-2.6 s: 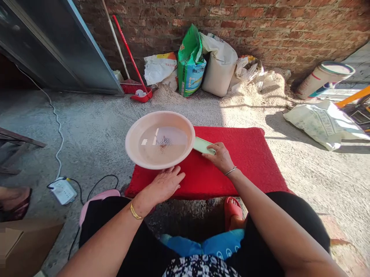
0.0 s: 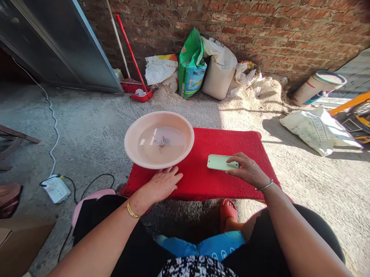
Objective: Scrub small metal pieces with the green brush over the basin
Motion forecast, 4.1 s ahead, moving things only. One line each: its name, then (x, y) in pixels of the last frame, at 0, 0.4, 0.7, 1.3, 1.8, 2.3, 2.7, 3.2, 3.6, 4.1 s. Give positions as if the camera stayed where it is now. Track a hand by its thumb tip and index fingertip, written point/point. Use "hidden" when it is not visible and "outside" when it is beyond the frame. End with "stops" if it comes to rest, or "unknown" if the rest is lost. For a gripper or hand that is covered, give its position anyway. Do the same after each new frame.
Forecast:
light green scrub brush: (223, 162) (230, 154) (210, 144) (206, 147) (205, 145) (212, 140) (219, 140) (220, 144) (230, 144) (232, 148)
right hand: (227, 169)/(228, 164) (231, 160)/(233, 156) (210, 151)/(213, 147) (208, 152)/(211, 148) (204, 151)/(208, 147) (211, 145)/(215, 143) (217, 143)/(222, 143) (220, 150)/(224, 147) (227, 149)/(232, 147) (232, 154)/(236, 152)

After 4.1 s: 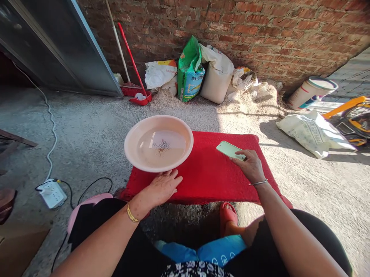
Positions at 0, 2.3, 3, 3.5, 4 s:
light green scrub brush: (231, 151) (259, 201) (241, 190) (236, 200) (192, 191)
left hand: (173, 188)/(181, 180) (170, 198)/(181, 178) (170, 194)/(178, 182) (168, 193)/(174, 182) (164, 189)/(168, 184)
right hand: (231, 157)/(235, 155) (261, 212)/(265, 207) (240, 202)/(246, 195) (235, 213)/(241, 206) (196, 203)/(201, 196)

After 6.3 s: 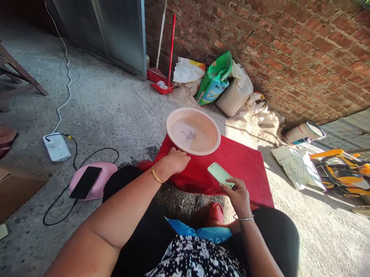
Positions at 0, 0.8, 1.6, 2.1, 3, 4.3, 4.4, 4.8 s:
light green scrub brush: (221, 175) hidden (213, 172) (210, 184) (226, 197) (214, 213) (214, 212) (234, 199)
left hand: (184, 161)/(186, 163) (184, 159)/(185, 163) (183, 159)/(184, 162) (183, 158)/(185, 161) (219, 211)/(224, 191) (215, 222)/(211, 208) (213, 221)/(211, 207) (205, 174)/(203, 173)

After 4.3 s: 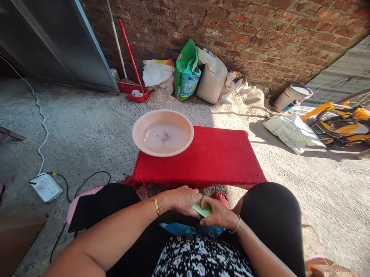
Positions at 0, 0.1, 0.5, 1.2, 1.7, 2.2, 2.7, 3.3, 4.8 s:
light green scrub brush: (202, 209) (201, 208) (216, 189) (219, 163) (227, 162) (224, 161) (223, 159) (227, 157) (228, 161)
left hand: (202, 218)/(199, 204) (199, 217)/(199, 203) (184, 173)/(184, 172) (193, 193)/(198, 174) (190, 189)/(198, 174) (189, 185)/(198, 174) (188, 184)/(197, 173) stops
right hand: (202, 224)/(204, 209) (202, 222)/(204, 209) (217, 199)/(221, 191) (215, 169)/(218, 163) (220, 168)/(225, 162) (220, 166)/(223, 160) (219, 165)/(222, 159) (223, 163)/(225, 156) (226, 168)/(228, 162)

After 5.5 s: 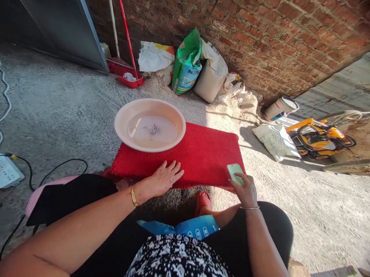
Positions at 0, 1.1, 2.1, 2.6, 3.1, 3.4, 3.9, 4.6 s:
light green scrub brush: (236, 174) (241, 189) (213, 194) (181, 206) (200, 157) (183, 152) (211, 151) (204, 154)
left hand: (170, 182)/(183, 172) (167, 185)/(180, 173) (168, 183)/(181, 173) (172, 187)/(180, 174) (174, 185)/(182, 171) (173, 181)/(181, 171) (180, 180)/(185, 164) (178, 170)/(183, 156)
right hand: (230, 179)/(233, 175) (233, 192)/(237, 189) (212, 204)/(213, 190) (188, 215)/(179, 204) (200, 165)/(199, 157) (182, 161)/(182, 153) (207, 156)/(209, 151) (204, 159)/(205, 153)

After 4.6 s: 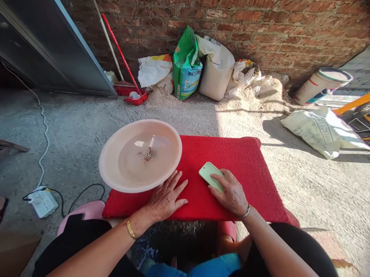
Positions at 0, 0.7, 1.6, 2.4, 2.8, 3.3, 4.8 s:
light green scrub brush: (213, 177) (222, 164) (212, 159) (230, 144) (244, 145) (244, 148) (253, 144)
right hand: (214, 184)/(214, 175) (220, 173)/(222, 162) (210, 167)/(214, 160) (226, 151)/(231, 146) (239, 151)/(246, 146) (238, 153)/(244, 148) (249, 149)/(254, 146)

